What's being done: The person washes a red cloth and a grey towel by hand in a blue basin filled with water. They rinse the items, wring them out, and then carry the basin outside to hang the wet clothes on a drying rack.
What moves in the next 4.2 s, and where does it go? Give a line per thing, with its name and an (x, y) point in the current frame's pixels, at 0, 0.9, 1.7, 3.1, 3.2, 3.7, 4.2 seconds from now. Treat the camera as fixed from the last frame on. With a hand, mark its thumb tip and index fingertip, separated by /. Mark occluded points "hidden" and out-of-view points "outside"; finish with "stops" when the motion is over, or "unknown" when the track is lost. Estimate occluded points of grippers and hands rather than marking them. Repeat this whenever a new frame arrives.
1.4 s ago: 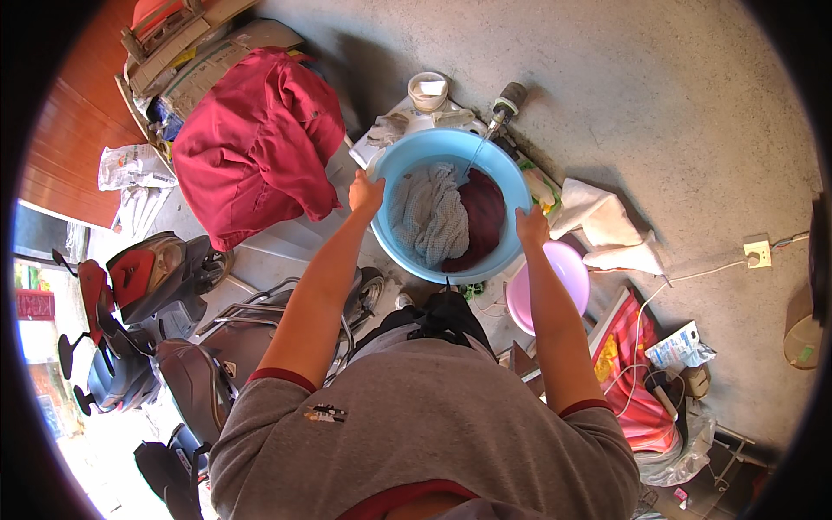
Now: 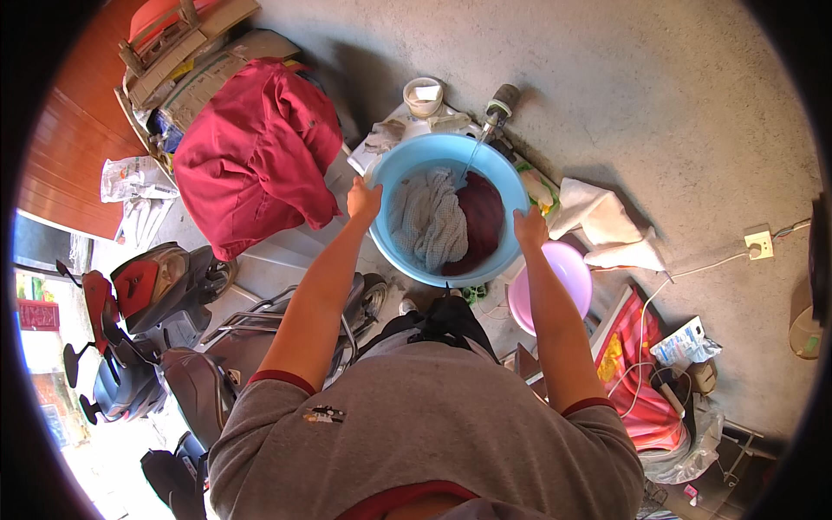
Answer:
right hand: (517, 211)/(530, 214) (517, 211)/(530, 214) (518, 210)/(529, 214) (505, 154)/(501, 157) (507, 153)/(504, 156) (497, 133)/(495, 133) (509, 217)/(516, 217)

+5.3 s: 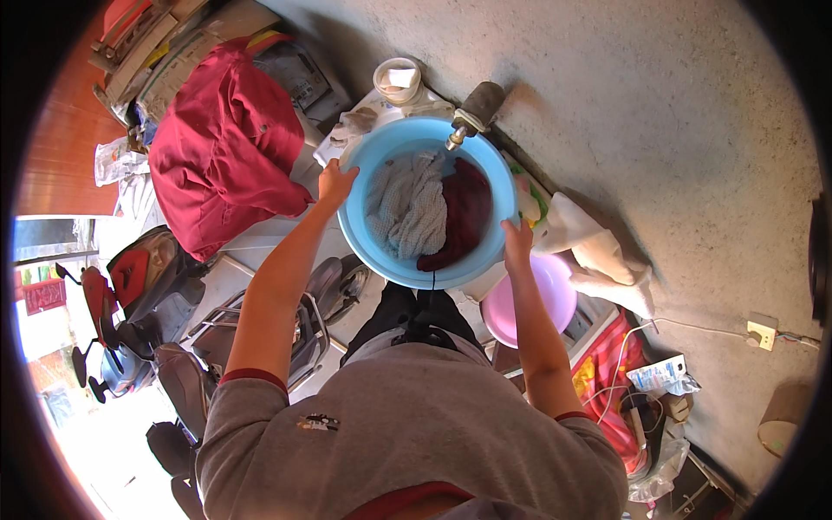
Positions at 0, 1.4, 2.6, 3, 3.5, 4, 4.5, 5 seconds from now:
dark red cloth: (464, 214) (460, 214) (444, 222) (465, 183) (458, 206) (434, 222) (452, 206) (506, 214)
left hand: (357, 168)/(341, 165) (447, 218)/(447, 195) (423, 233)/(425, 206) (405, 178)/(415, 157) (460, 194)/(471, 170) (437, 254)/(448, 217) (445, 183)/(458, 170) (548, 173)/(583, 139)
right hand: (504, 222)/(510, 217) (466, 193)/(465, 176) (455, 209)/(468, 192) (532, 197)/(535, 136) (476, 215)/(477, 179) (458, 232)/(457, 219) (455, 245)/(462, 197) (482, 208)/(504, 149)

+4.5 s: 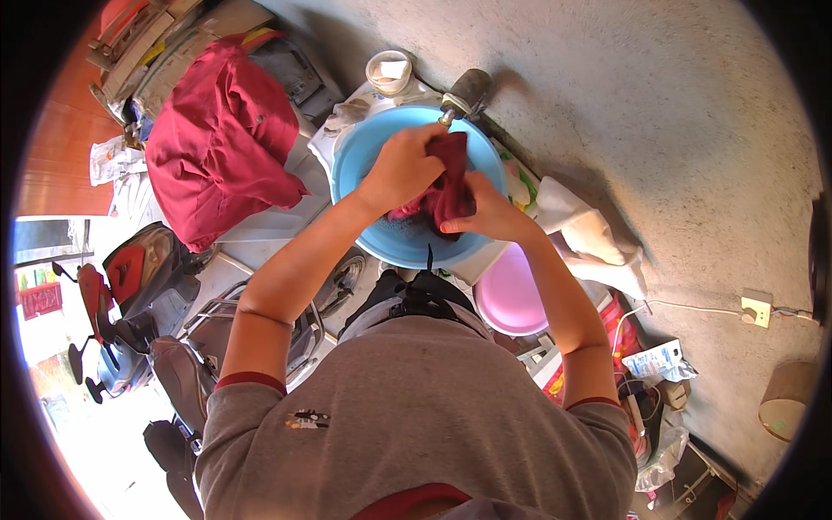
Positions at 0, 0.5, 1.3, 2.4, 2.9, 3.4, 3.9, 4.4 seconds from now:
dark red cloth: (442, 185) (491, 182) (449, 202) (452, 174) (429, 189) (433, 195) (464, 151) (380, 140)
left hand: (435, 161)/(448, 149) (525, 129)/(554, 97) (423, 228)/(428, 204) (451, 182)/(449, 168) (434, 241)/(443, 228) (440, 209)/(439, 207) (483, 164)/(481, 107) (427, 184)/(416, 154)
right hand: (446, 223)/(452, 177) (469, 177)/(489, 123) (439, 214)/(436, 203) (489, 158)/(479, 139) (450, 213)/(454, 208) (468, 197)/(458, 181) (462, 133)/(475, 96) (404, 152)/(395, 83)

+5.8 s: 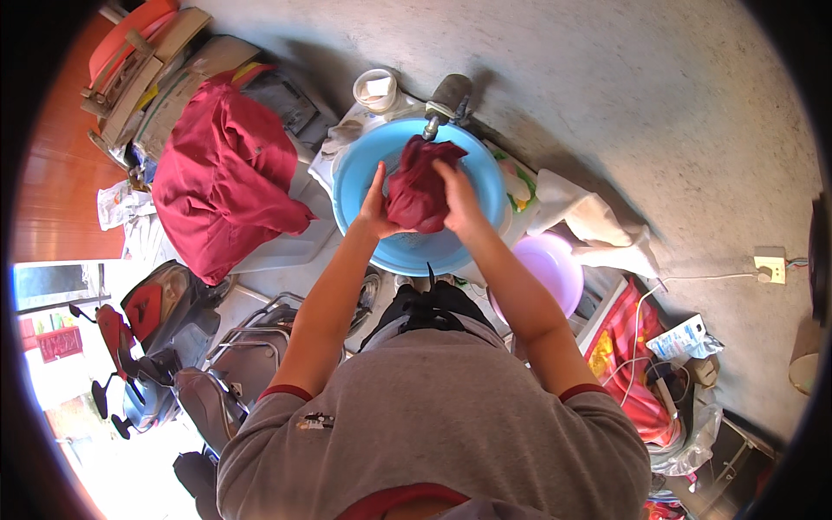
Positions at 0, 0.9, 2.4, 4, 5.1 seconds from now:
dark red cloth: (420, 186) (416, 211) (404, 193) (377, 204) (411, 208)
left hand: (387, 164)/(422, 175) (426, 241)/(448, 221) (385, 194)/(374, 172) (376, 195)/(382, 178) (457, 262)/(472, 256)
right hand: (439, 161)/(430, 155) (404, 197)/(409, 194) (424, 172)/(413, 175) (401, 179)/(409, 170) (381, 190)/(383, 189)

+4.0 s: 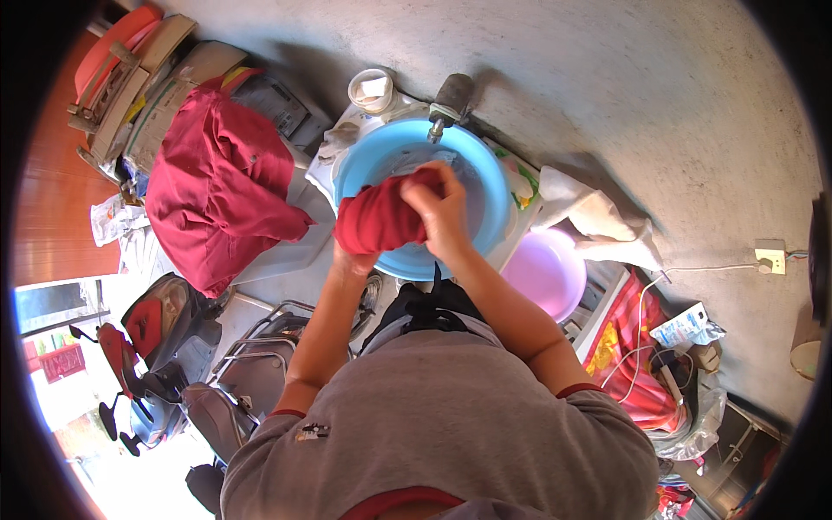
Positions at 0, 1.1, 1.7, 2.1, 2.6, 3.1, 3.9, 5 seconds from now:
dark red cloth: (385, 214) (414, 213) (562, 218) (551, 316) (531, 271) (510, 273) stops
grey textured towel: (416, 164) (416, 164) (416, 164) (416, 164) (416, 164) (417, 201) (447, 187) (418, 201)
left hand: (381, 204)/(385, 184) (464, 265)/(479, 258) (573, 254)/(578, 235) (490, 265)/(500, 251) (405, 233)/(395, 197) (410, 252)/(415, 239) (427, 210)/(412, 209) (411, 207)/(392, 187)
right hand: (407, 186)/(414, 176) (381, 194)/(383, 194) (590, 216)/(551, 200) (564, 300)/(559, 294) (544, 268)/(547, 268) (429, 192)/(451, 178) (463, 192)/(451, 168) (444, 177)/(444, 155)

